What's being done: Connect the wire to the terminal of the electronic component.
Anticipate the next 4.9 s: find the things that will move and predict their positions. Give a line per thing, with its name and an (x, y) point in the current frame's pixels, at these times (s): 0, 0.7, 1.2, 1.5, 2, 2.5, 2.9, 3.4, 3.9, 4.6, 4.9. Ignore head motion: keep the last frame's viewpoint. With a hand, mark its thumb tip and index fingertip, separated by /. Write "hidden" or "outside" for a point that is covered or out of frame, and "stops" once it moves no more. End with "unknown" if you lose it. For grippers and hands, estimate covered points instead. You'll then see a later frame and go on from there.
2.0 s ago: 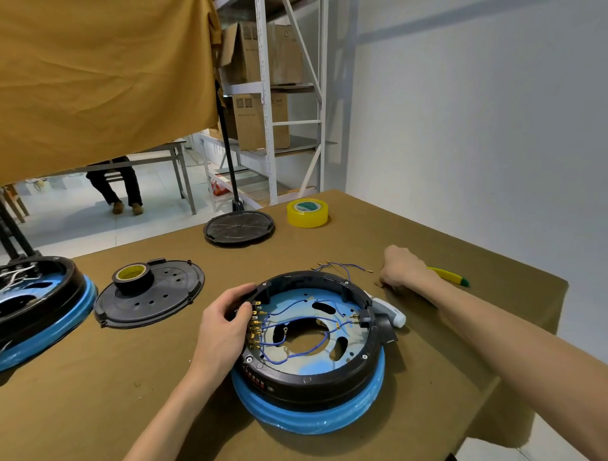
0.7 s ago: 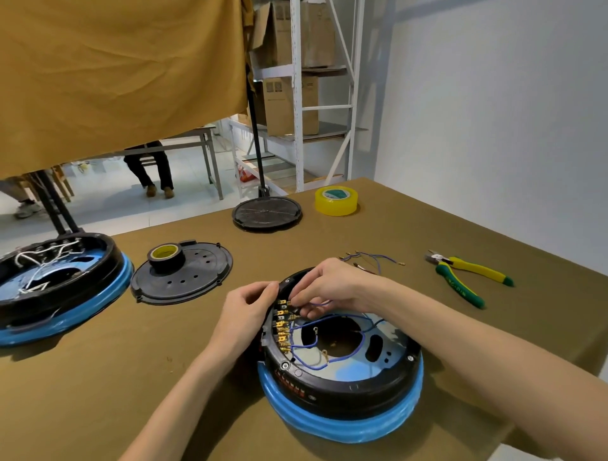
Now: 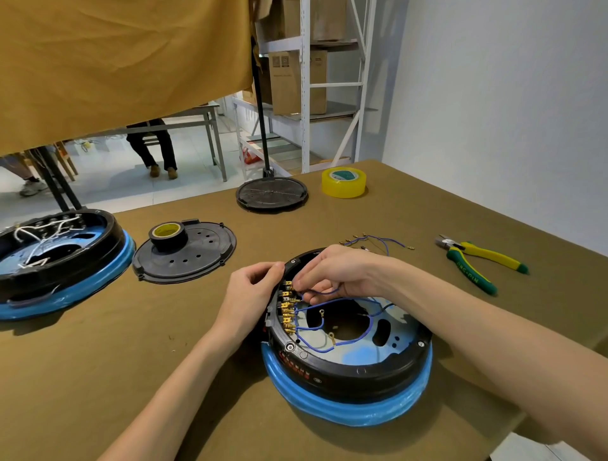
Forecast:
short blue wire: (321, 293) (296, 300) (298, 301) (307, 289) (314, 287) (307, 288) (305, 289) (303, 288) (297, 296) (310, 296) (315, 294)
left hand: (282, 262)/(291, 263) (284, 260)/(299, 266) (283, 259)/(298, 272) (282, 260)/(299, 271) (283, 261)/(296, 272) (281, 262)/(298, 274) (281, 263)/(296, 274) (281, 261)/(298, 273) (270, 261)/(295, 266) (274, 264)/(300, 270) (275, 264)/(296, 271)
right hand: (297, 289)/(293, 288) (287, 290)/(288, 288) (297, 300)/(294, 296) (294, 298)/(291, 297) (296, 295)/(292, 293) (287, 297)/(285, 293) (292, 300)/(289, 286) (291, 293)/(292, 270) (290, 283)/(289, 287) (293, 286)/(293, 288) (292, 287)/(298, 291)

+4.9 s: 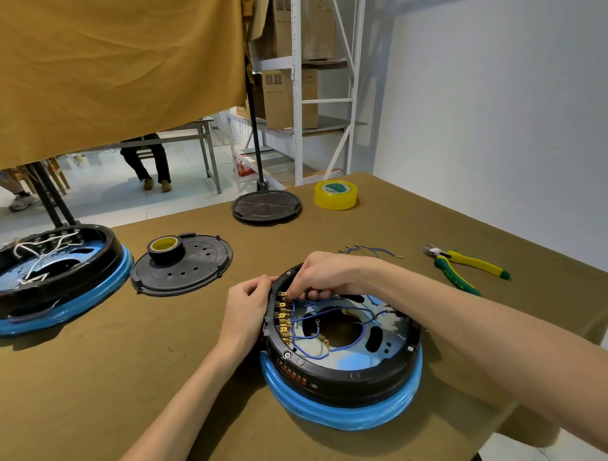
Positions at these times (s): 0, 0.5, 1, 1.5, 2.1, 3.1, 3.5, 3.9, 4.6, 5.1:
branched blue wire with brass connectors: (362, 248) (362, 248) (362, 248) (351, 250) (342, 214) (302, 227) (310, 242) (301, 278) (297, 296) (298, 294)
left hand: (271, 276)/(292, 282) (271, 277)/(294, 281) (270, 276)/(294, 282) (282, 269)/(290, 276) (283, 268)/(291, 273) (289, 250)/(297, 257) (285, 261)/(297, 271) (270, 284)/(283, 284) stops
right hand: (288, 297)/(293, 300) (286, 296)/(289, 298) (287, 296)/(287, 300) (364, 246)/(371, 237) (352, 206)/(350, 206) (322, 239)/(331, 239) (301, 273)/(301, 270) (300, 313)/(298, 307) (295, 327)/(292, 320) (296, 328)/(291, 319)

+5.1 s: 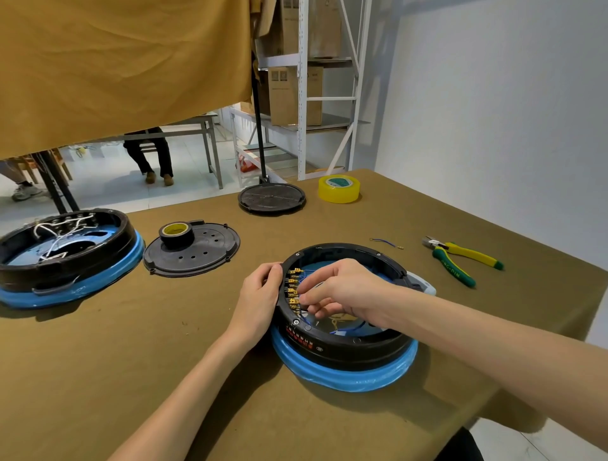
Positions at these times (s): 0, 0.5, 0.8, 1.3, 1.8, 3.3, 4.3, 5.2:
yellow and green pliers: (454, 256) (454, 256) (454, 256) (454, 256) (436, 250) (357, 296) (361, 293) (358, 289)
right hand: (303, 304)/(298, 296) (296, 304)/(294, 291) (296, 305)/(296, 291) (381, 227)/(381, 226) (428, 251)/(452, 254) (315, 284)/(344, 310) (317, 283)/(337, 297) (322, 282)/(335, 297)

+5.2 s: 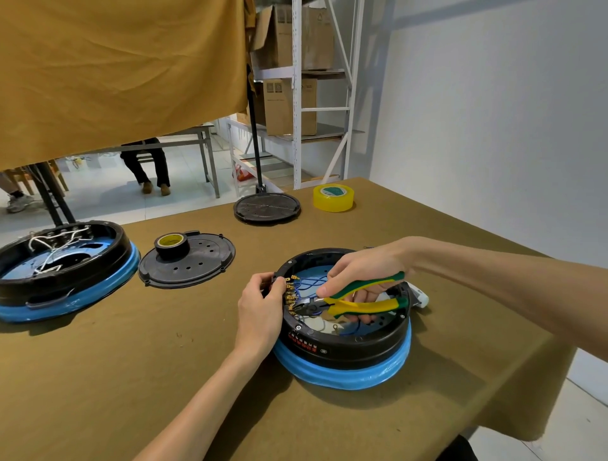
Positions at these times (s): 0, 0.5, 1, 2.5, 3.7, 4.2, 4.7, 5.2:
yellow and green pliers: (351, 298) (347, 299) (348, 300) (373, 228) (408, 260) stops
right hand: (315, 291)/(329, 307) (316, 299)/(329, 308) (328, 314)/(337, 312) (351, 235)/(372, 240) (299, 309)/(297, 310) (299, 311)/(298, 309) (305, 298)/(298, 300) (303, 294)/(299, 295)

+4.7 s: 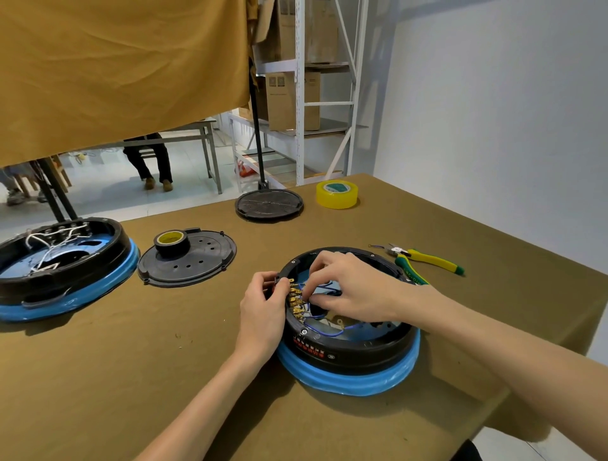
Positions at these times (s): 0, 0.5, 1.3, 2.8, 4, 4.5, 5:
yellow and green pliers: (417, 261) (417, 261) (417, 261) (408, 257) (359, 294) (351, 291) (349, 296)
left hand: (282, 276)/(282, 271) (282, 275)/(281, 270) (283, 276)/(282, 271) (295, 285)/(288, 266) (280, 272)/(291, 272) stops
right hand: (308, 299)/(301, 301) (305, 295)/(301, 296) (307, 296)/(300, 296) (397, 265)/(427, 258) (338, 279)/(361, 294) (326, 289)/(353, 293) (322, 294)/(341, 298)

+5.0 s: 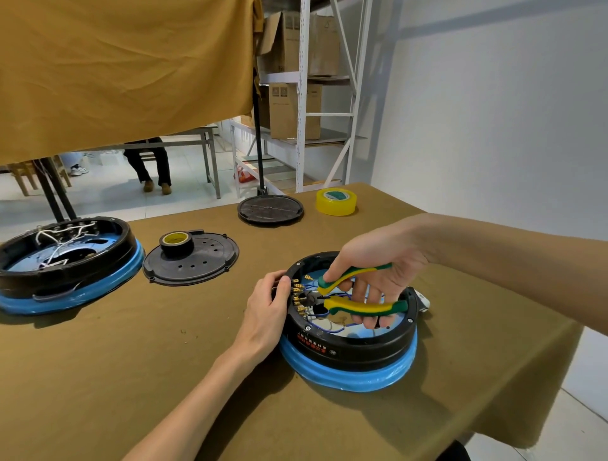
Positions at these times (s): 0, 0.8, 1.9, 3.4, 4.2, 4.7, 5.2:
yellow and green pliers: (350, 294) (351, 305) (391, 254) (417, 261) stops
left hand: (284, 275)/(289, 271) (283, 278)/(294, 272) (290, 279)/(295, 273) stops
right hand: (324, 293)/(342, 297) (323, 287)/(350, 308) (373, 237)/(381, 259) (301, 295)/(300, 301) (316, 281)/(323, 289) (311, 302)/(313, 308) (309, 299)/(313, 300)

